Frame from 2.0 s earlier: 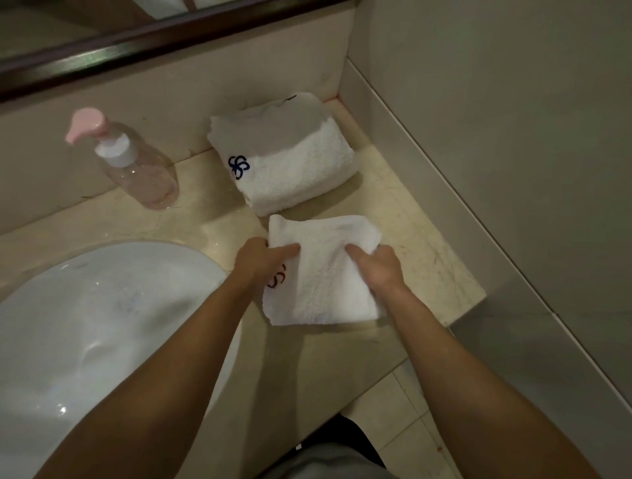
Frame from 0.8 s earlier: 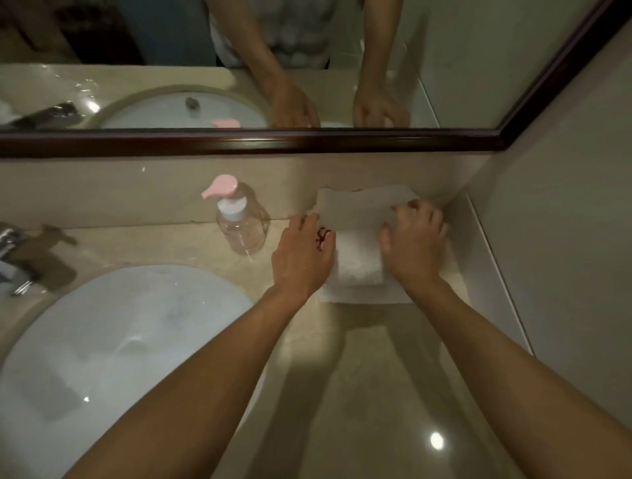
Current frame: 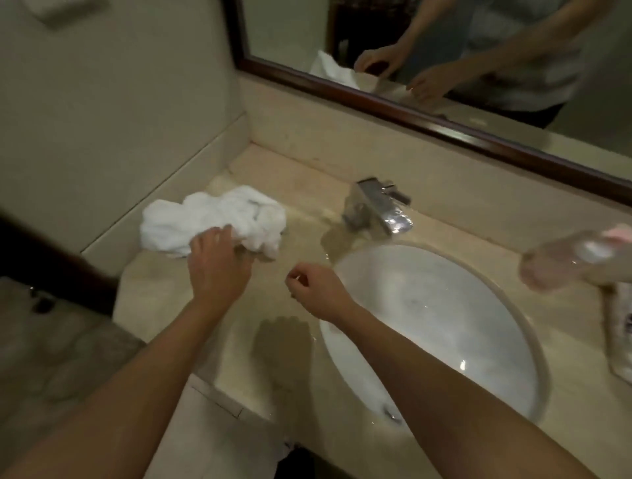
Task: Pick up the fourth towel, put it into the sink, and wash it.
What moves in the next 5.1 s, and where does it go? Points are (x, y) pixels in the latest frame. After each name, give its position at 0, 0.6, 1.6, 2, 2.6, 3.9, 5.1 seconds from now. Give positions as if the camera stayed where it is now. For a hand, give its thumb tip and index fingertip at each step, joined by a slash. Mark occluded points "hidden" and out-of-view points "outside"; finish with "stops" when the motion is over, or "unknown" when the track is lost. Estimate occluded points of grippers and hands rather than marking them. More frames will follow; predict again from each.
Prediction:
crumpled white towel: (214, 221) (228, 246) (566, 357) (576, 369) (591, 313) (514, 349) (462, 333)
left hand: (244, 254)/(226, 237) (296, 266)/(287, 265) (471, 337)/(476, 351) (512, 282)/(510, 304) (581, 227)/(579, 237) (428, 303)/(421, 299) (435, 332)/(434, 342)
right hand: (290, 281)/(289, 285) (286, 239)/(270, 259) (611, 310)/(569, 307) (537, 337)/(529, 342) (597, 267)/(610, 230) (507, 354)/(505, 350) (453, 319)/(434, 322)

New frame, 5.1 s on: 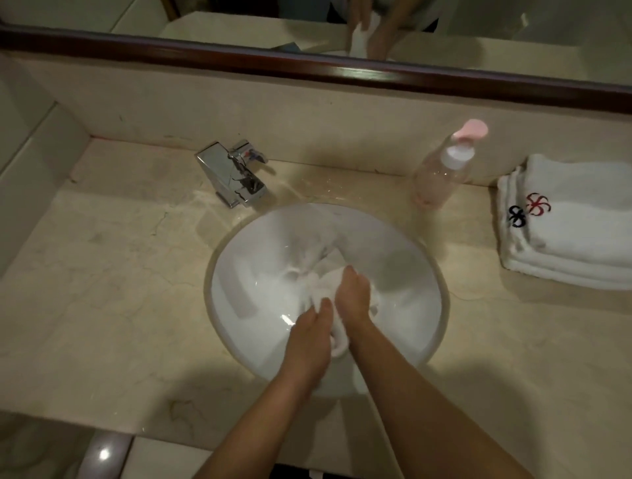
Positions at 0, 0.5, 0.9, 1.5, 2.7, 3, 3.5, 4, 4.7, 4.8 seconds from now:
crumpled white towel: (328, 294) (330, 306) (345, 312) (303, 305) (295, 314) (289, 322) (313, 309) (310, 326) (309, 326) (314, 330)
left hand: (321, 295)/(331, 302) (321, 277)/(329, 285) (335, 273)/(353, 291) (299, 301)/(326, 326) (289, 281)/(296, 289) (287, 284)/(292, 298) (291, 290)/(295, 294) (291, 288)/(299, 298) (298, 288)/(316, 296) (301, 294)/(315, 301)
right hand: (348, 271)/(334, 278) (329, 283)/(321, 294) unknown

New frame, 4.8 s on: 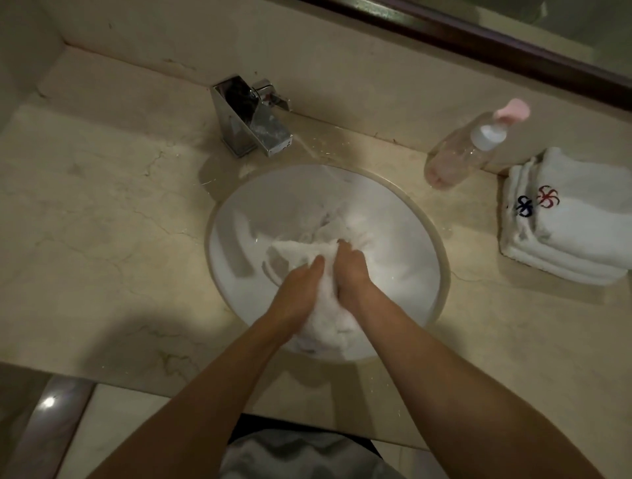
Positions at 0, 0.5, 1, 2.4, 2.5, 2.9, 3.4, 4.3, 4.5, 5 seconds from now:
crumpled white towel: (320, 294) (321, 290) (323, 275) (305, 267) (314, 273) (308, 275) (320, 281) (314, 267) (317, 266) (326, 280)
left hand: (313, 257)/(323, 266) (285, 255)/(291, 254) (256, 239)/(285, 240) (306, 234)/(321, 249) (310, 243)/(321, 255) (311, 242)/(323, 255) (285, 266)/(301, 274) (308, 236)/(322, 253) (310, 235)/(321, 251) (301, 268)/(307, 270)
right hand: (338, 241)/(326, 251) (373, 282)/(354, 278) (379, 289)/(366, 276) (323, 236)/(323, 242) (333, 234)/(334, 241) (323, 245)/(323, 246) (371, 263)/(334, 268) (336, 233)/(330, 240) (339, 242)/(333, 248) (368, 269)/(348, 266)

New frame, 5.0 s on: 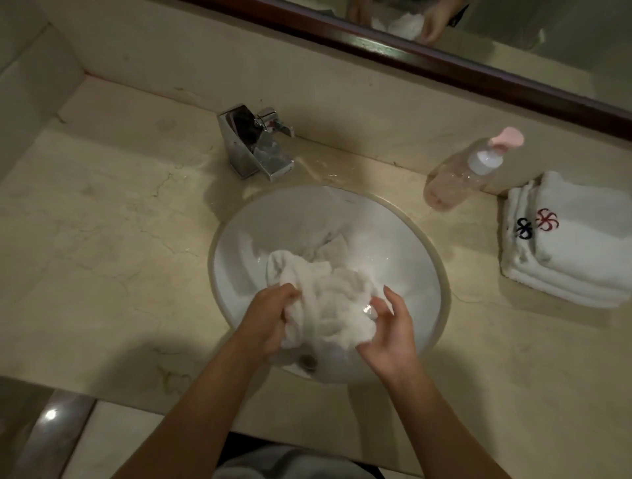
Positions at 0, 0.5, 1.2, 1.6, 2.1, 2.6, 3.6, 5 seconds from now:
crumpled white towel: (324, 301) (307, 286) (316, 289) (310, 290) (305, 283) (310, 286) (308, 290) (316, 288)
left hand: (300, 289)/(306, 290) (299, 242)/(305, 266) (312, 270)/(318, 289) (279, 247)/(300, 268) (293, 252)/(296, 260) (286, 256)/(294, 261) (306, 244)/(310, 273) (315, 247)/(323, 264)
right hand: (366, 291)/(346, 287) (317, 266)/(319, 282) (340, 251)/(334, 264) (333, 258)/(311, 276) (311, 238)/(307, 254) (328, 263)/(325, 264) (320, 252)/(309, 267) (336, 256)/(324, 268)

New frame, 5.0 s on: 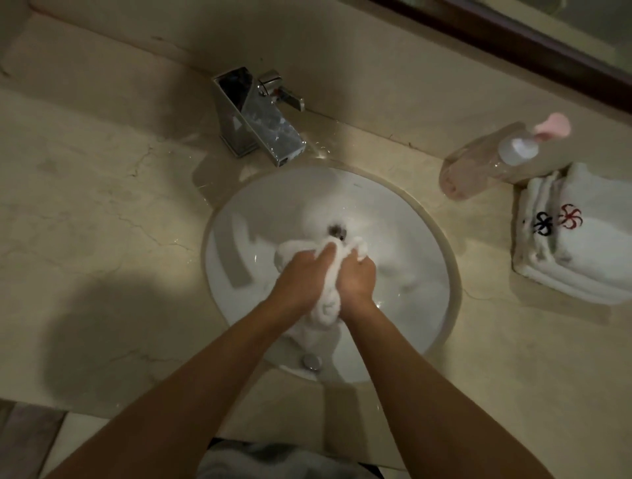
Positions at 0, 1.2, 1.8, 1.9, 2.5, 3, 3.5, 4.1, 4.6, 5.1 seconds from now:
crumpled white towel: (324, 284) (324, 290) (332, 287) (327, 293) (305, 296) (338, 286) (332, 282) (316, 281) (319, 287) (311, 298)
left hand: (325, 241)/(332, 259) (324, 255)/(326, 273) (281, 252)/(294, 263) (303, 253)/(313, 265) (306, 237)/(314, 250) (292, 261)/(311, 263) (340, 247)/(338, 247) (307, 238)/(314, 237) (287, 254)/(303, 264) (316, 249)/(320, 265)
right hand: (345, 249)/(331, 261) (344, 251)/(340, 260) (398, 266)/(361, 260) (359, 257)/(329, 268) (315, 247)/(299, 265) (417, 260)/(375, 256) (347, 240)/(332, 255) (325, 240)/(313, 255) (382, 266)/(351, 262) (328, 244)/(319, 253)

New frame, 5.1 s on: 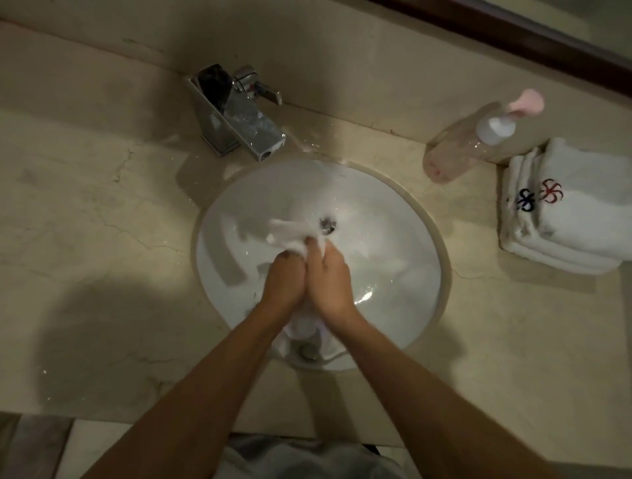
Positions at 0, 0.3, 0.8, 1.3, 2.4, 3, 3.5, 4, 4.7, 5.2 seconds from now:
crumpled white towel: (304, 291) (310, 284) (306, 288) (307, 279) (336, 281) (327, 290) (328, 283) (304, 291) (326, 297) (320, 285)
left hand: (305, 243)/(311, 258) (285, 244)/(292, 261) (304, 235)/(320, 250) (298, 217)/(307, 228) (252, 199)/(253, 197) (307, 263)/(307, 256) (330, 203)/(347, 236) (310, 229)/(325, 255) (308, 276)/(310, 267) (308, 223)/(311, 251)
right hand: (316, 237)/(309, 247) (325, 240)/(313, 248) (310, 224)/(301, 246) (310, 216)/(300, 226) (442, 253)/(432, 242) (372, 264)/(353, 262) (356, 216)/(323, 240) (326, 225)/(299, 247) (374, 281)/(353, 284) (325, 257)/(312, 257)

